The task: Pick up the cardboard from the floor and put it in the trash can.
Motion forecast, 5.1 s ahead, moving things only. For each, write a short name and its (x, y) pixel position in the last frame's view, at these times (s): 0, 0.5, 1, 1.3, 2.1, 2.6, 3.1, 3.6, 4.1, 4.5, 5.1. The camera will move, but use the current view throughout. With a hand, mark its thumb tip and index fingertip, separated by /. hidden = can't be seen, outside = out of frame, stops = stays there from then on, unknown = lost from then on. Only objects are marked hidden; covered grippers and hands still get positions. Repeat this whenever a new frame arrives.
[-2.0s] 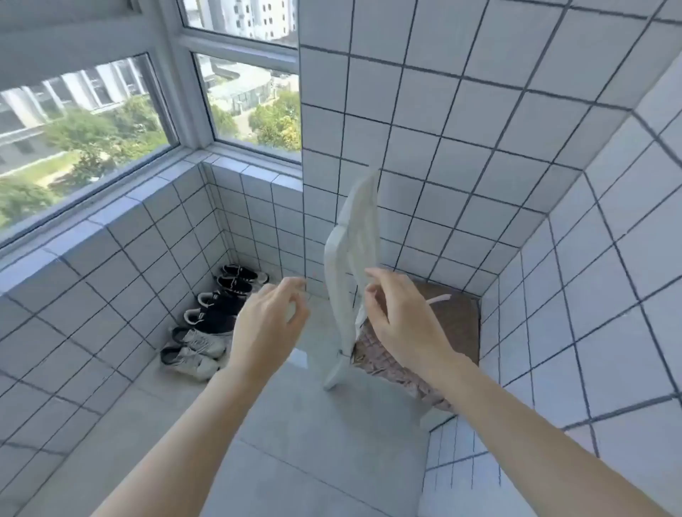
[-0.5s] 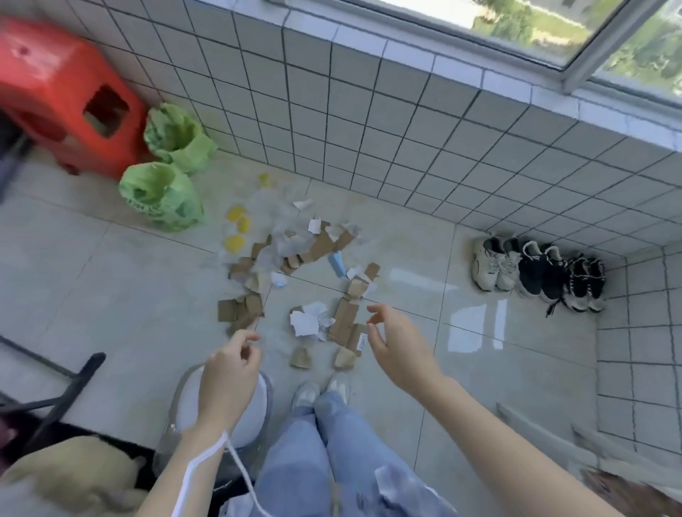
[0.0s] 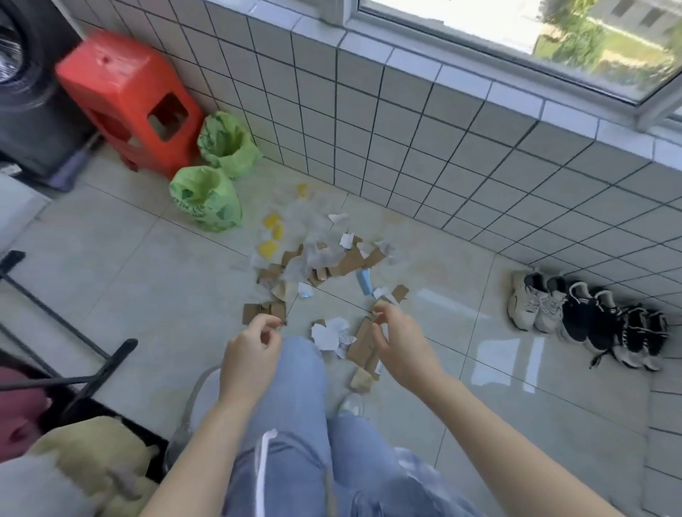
torn taped cardboard box: (261, 312) (261, 312) (261, 312) (261, 312) (261, 312) (261, 312) (267, 310) (271, 297) (268, 280) (266, 274) (267, 271)
folded cardboard with label strip: hidden hidden hidden hidden (316, 274) (316, 274) (314, 269) (312, 274) (325, 267) (318, 258) (309, 247)
left hand: (272, 331)/(282, 324) (245, 282)/(254, 273) (178, 212)/(184, 211) (203, 232)/(209, 232) (265, 285)/(271, 279) (267, 309)/(268, 300) (265, 301)/(265, 299) (263, 293)/(260, 292) (263, 276)/(265, 268) (262, 270)/(263, 270) (263, 269)/(264, 269)
right hand: (377, 321)/(374, 306) (338, 273)/(343, 266) (273, 238)/(280, 240) (271, 257)/(277, 259) (307, 276)/(313, 275) (311, 272)/(324, 271) (308, 272)/(322, 272) (311, 291)/(322, 289) (317, 285)/(326, 283) (311, 271)/(319, 272) (307, 258)/(308, 259)

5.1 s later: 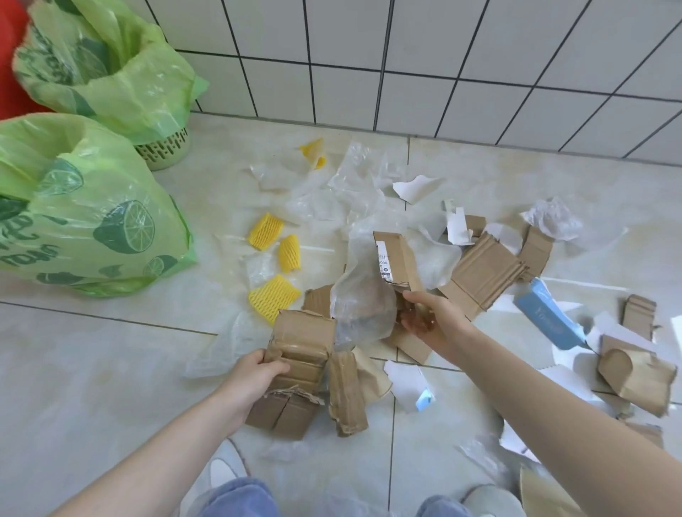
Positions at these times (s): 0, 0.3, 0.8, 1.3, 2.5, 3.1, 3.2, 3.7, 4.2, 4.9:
torn taped cardboard box: (300, 368) (292, 351) (274, 321) (265, 327) (261, 348) (188, 337) (159, 336) outside outside outside
folded cardboard with label strip: (396, 267) (387, 251) (378, 258) (390, 296) (379, 301) (375, 285) (345, 274) (131, 159) outside (38, 185)
left hand: (287, 366)/(288, 363) (279, 349)/(280, 343) (263, 330)/(260, 326) (252, 320)/(258, 312) (253, 343)/(247, 336) (186, 324)/(190, 309) (159, 321)/(160, 305) outside outside outside
right hand: (402, 297)/(405, 300) (396, 282)/(395, 283) (380, 287)/(389, 292) (406, 345)/(425, 337) (396, 348)/(426, 324) (409, 330)/(436, 328) (391, 306)/(410, 320) (182, 202)/(207, 227) outside (42, 163)/(54, 181)

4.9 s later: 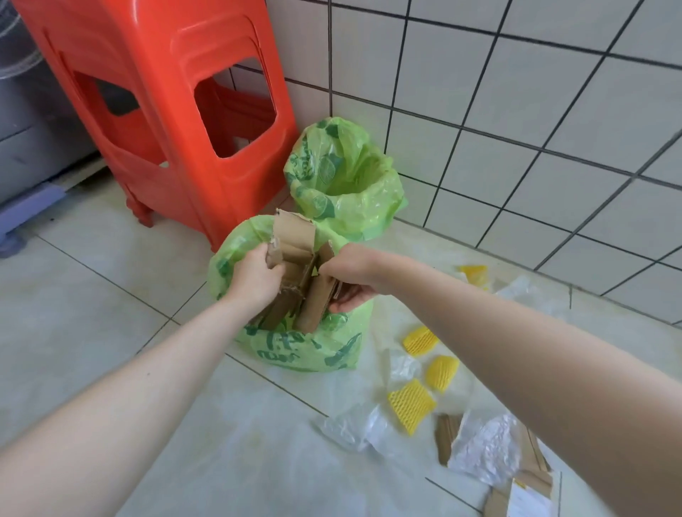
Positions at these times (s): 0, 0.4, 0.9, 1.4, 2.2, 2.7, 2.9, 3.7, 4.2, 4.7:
torn taped cardboard box: (290, 261) (285, 277) (285, 305) (301, 315) (301, 315) hidden hidden hidden hidden hidden
folded cardboard with label strip: (318, 290) (310, 294) (300, 320) (304, 308) (304, 308) (304, 308) hidden hidden hidden hidden
long flat cardboard piece: (485, 442) (485, 442) (485, 442) (485, 442) (485, 442) (485, 442) (485, 442) (481, 439) (513, 497) outside
cardboard piece with shipping label: (522, 497) (522, 497) (522, 497) (522, 497) (522, 497) (522, 497) (522, 497) (529, 492) outside outside
left hand: (281, 262)/(282, 261) (280, 281)/(278, 276) (280, 314)/(278, 314) (292, 281)/(284, 267) (464, 421)/(471, 420) (449, 472)/(451, 469) (439, 438)/(452, 446) (480, 452)/(475, 432) outside/(523, 503) outside
right hand: (329, 276)/(331, 291) (328, 263)/(328, 271) (317, 281)/(317, 289) (364, 269)/(361, 268) (561, 492)/(550, 478) outside outside (532, 504)/(551, 488) outside outside

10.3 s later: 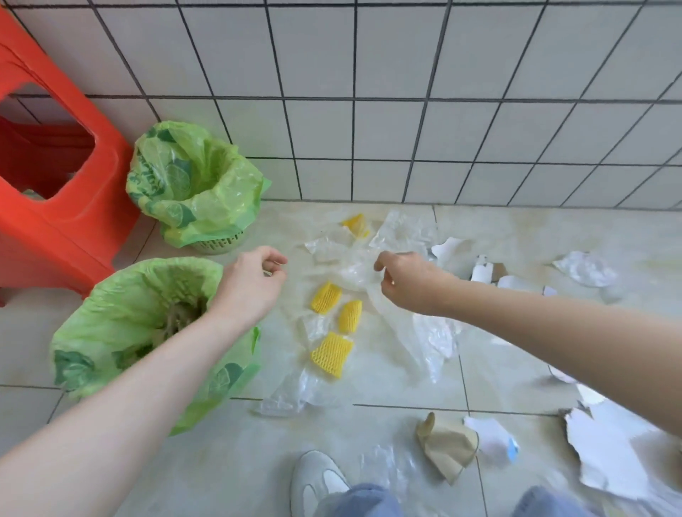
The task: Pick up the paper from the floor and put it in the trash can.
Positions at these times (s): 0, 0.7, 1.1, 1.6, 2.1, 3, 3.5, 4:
torn white paper scrap: (449, 249) (449, 249) (449, 249) (460, 248) (469, 244) (507, 311) (487, 293) (484, 294)
notched white paper scraps: (482, 271) (482, 271) (482, 271) (486, 272) (487, 278) (565, 308) (532, 301) (538, 327)
left hand: (278, 270)/(288, 261) (435, 287)/(442, 286) (456, 273)/(458, 272) (445, 245)/(440, 241) (448, 243)/(449, 241) (501, 287)/(505, 283) (484, 268)/(484, 264) (484, 267)/(489, 269)
right hand: (387, 277)/(377, 265) (527, 303)/(518, 295) (522, 295)/(515, 272) (477, 284)/(489, 255) (480, 290)/(488, 260) (553, 320)/(561, 298) (523, 314)/(525, 287) (534, 325)/(527, 292)

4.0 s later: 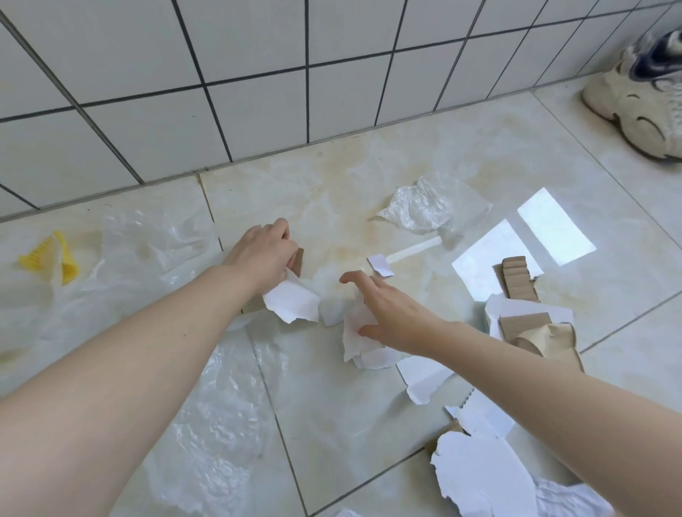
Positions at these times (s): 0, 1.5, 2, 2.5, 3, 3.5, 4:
torn white paper scrap: (292, 301) (589, 371) (561, 362) (588, 366) (527, 388) (489, 357) (473, 348)
notched white paper scraps: (364, 336) (537, 263) (515, 272) (520, 263) (498, 287) (486, 284) (509, 252)
small brown cardboard scrap: (296, 261) (557, 328) (520, 350) (482, 372) (445, 395) (419, 381) (397, 371)
small ribbed cardboard strip: (518, 278) hidden hidden hidden (571, 355) (569, 362) (538, 336)
left hand: (278, 260)/(285, 262) (545, 343)/(551, 341) (522, 336)/(525, 329) (538, 357)/(550, 352) (491, 382)/(489, 368) (460, 362)/(455, 350) (441, 355)/(438, 342)
right hand: (363, 326)/(342, 281) (547, 264)/(559, 267) (521, 275)/(527, 269) (529, 260)/(534, 256) (499, 284)/(501, 278) (491, 285)/(490, 267) (508, 250)/(510, 238)

